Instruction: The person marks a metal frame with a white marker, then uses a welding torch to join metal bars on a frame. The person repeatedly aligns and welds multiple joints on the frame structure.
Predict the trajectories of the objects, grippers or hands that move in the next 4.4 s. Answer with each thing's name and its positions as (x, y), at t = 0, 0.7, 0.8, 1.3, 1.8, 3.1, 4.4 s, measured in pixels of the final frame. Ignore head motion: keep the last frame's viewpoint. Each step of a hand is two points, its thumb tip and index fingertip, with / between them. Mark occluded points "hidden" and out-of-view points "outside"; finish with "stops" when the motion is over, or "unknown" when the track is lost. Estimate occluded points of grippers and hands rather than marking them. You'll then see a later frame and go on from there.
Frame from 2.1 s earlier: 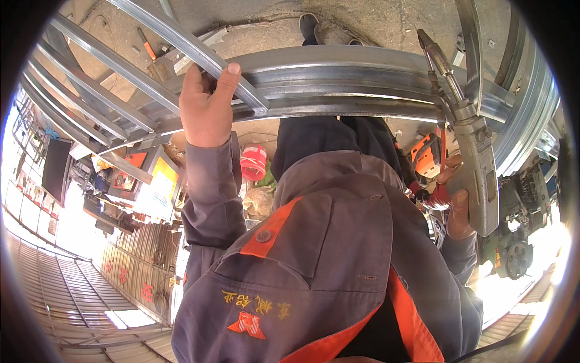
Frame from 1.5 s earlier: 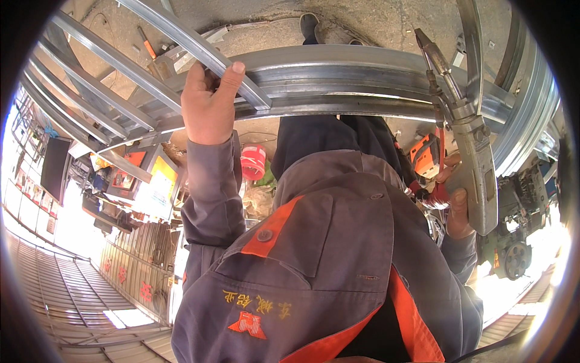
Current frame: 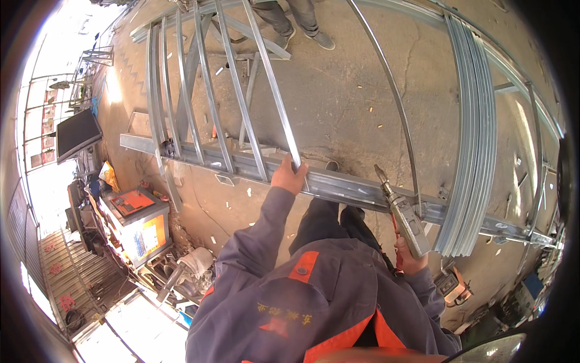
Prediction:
handheld laser welding gun: (407, 221) (410, 225) (412, 222) (414, 220) (416, 217) (412, 221) (443, 237)
galvanized square metal bar: (272, 82) (296, 162) stops
left hand: (306, 165)/(290, 155) (331, 207)/(326, 186) (354, 220)/(352, 194) (366, 213)/(366, 185) (362, 215)/(367, 186) (369, 208)/(367, 181) (372, 207)/(367, 179)
right hand: (399, 240)/(405, 224) (401, 240)/(404, 226) (403, 240)/(406, 227) (407, 241)/(405, 233) (409, 237)/(409, 227) (403, 244)/(412, 225) (446, 270)/(443, 256)

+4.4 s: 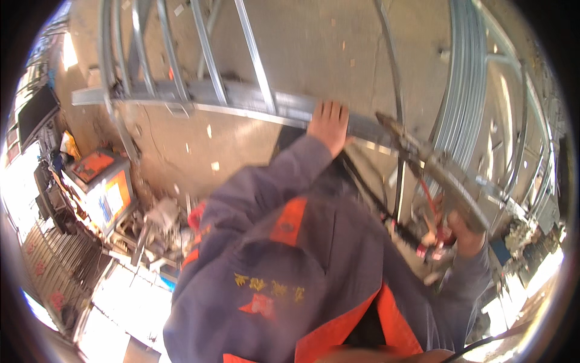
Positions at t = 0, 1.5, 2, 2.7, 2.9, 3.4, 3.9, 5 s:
handheld laser welding gun: (441, 176) (404, 116) (355, 95) (331, 92) (331, 92) (365, 83) (393, 91) (354, 100)
left hand: (350, 138)/(345, 106) (341, 140)/(334, 113) (346, 142)/(341, 114) (338, 130)/(342, 115) (338, 131)/(339, 114) (311, 127)/(302, 112) (349, 113)/(340, 99) (349, 135)/(341, 126)
right hand: (449, 214)/(439, 198) (423, 139)/(409, 135) (364, 107)/(362, 112) (338, 101)/(335, 107) (339, 103)/(337, 106) (379, 100)/(375, 101) (414, 114)/(406, 102) (350, 104)/(359, 102)

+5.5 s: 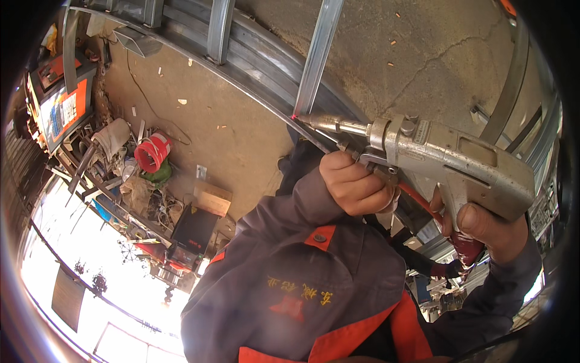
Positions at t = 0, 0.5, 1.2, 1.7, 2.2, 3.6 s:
handheld laser welding gun: (433, 159) (432, 158) (434, 157) (434, 158) (436, 162) (459, 311)
left hand: (386, 186)/(381, 183) (384, 185)/(378, 186) (386, 183)/(383, 181) (392, 182)/(386, 179) (390, 183)/(388, 175) (352, 173)/(360, 165)
right hand: (457, 216)/(442, 180) (453, 217)/(440, 180) (453, 216)/(441, 175) (457, 215)/(443, 174) (458, 217)/(445, 175) (435, 337)/(445, 304)

